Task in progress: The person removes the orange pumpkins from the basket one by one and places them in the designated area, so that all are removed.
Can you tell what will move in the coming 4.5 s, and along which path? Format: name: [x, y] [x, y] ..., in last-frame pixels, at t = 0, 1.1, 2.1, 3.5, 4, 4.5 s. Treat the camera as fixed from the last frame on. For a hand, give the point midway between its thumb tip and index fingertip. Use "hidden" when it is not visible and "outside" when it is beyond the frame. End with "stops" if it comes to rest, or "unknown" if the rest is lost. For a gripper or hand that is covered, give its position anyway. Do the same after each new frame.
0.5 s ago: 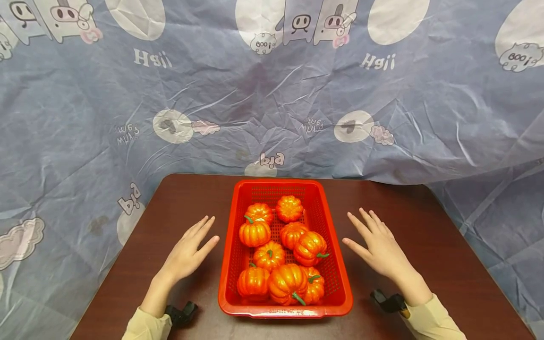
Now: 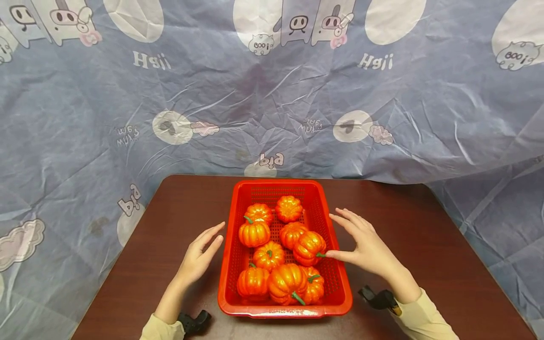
small orange pumpkin: [309, 248] [309, 249] [312, 234] [349, 208] [350, 211] [348, 217]
right hand: [335, 235] [318, 247] [320, 234] [363, 202] [363, 205] [361, 209]

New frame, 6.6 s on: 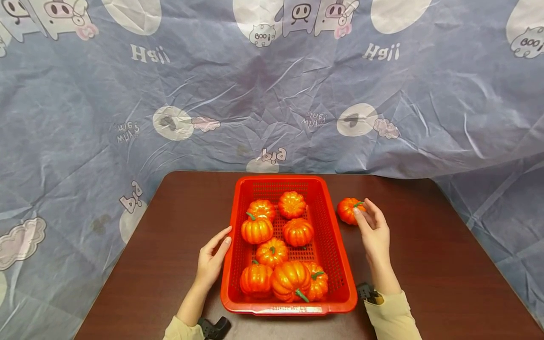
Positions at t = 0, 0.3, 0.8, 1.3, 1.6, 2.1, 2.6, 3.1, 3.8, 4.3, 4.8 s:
small orange pumpkin: [291, 280] [291, 280] [291, 280] [291, 280] [291, 280] [291, 280] [293, 274] [304, 262] [344, 230] [379, 217] [393, 215]
right hand: [367, 205] [365, 211] [350, 226] [326, 248] [314, 259] [298, 273] [302, 271] [317, 258] [363, 226] [399, 215] [414, 213]

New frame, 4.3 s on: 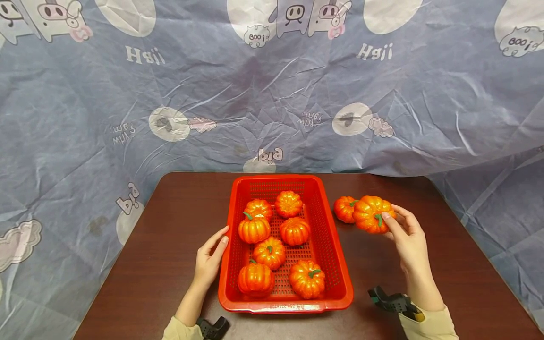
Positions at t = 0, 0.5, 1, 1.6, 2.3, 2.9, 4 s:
small orange pumpkin: [374, 214] [388, 213] [386, 211] [379, 211] stops
right hand: [394, 212] [409, 210] [404, 206] [401, 208] [401, 198] [365, 173] [268, 200]

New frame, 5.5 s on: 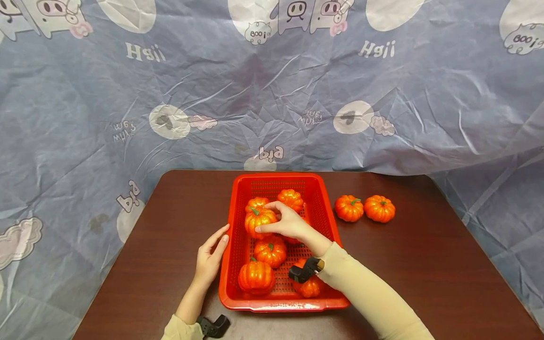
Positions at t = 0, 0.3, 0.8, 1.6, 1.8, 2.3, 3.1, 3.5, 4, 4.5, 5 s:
small orange pumpkin: [260, 222] [267, 213] [298, 188] [374, 183] [392, 185] [417, 191] [417, 207] [414, 211] stops
right hand: [266, 218] [275, 208] [308, 184] [385, 181] [404, 183] [429, 189] [429, 204] [425, 209] [422, 208] [430, 199] [420, 178]

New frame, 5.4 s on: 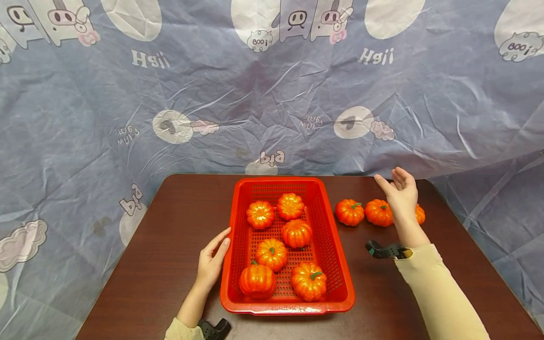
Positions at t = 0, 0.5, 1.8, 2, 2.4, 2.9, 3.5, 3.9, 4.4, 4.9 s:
small orange pumpkin: [272, 255] [272, 255] [272, 255] [272, 255] [272, 255] [271, 255] [272, 256] [274, 250] [275, 227] [306, 202]
right hand: [395, 171] [353, 169] [278, 228] [276, 237] [274, 245] [275, 252] [277, 255] [278, 247] [282, 222] [314, 198]

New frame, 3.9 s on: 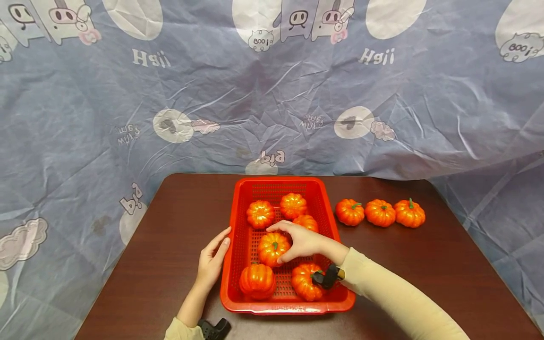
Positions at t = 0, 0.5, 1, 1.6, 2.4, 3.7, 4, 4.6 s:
small orange pumpkin: [274, 249] [276, 227] [307, 202] [348, 205] [362, 230] [357, 239] stops
right hand: [278, 246] [282, 222] [314, 197] [357, 200] [371, 224] [367, 231] [371, 224] [363, 202]

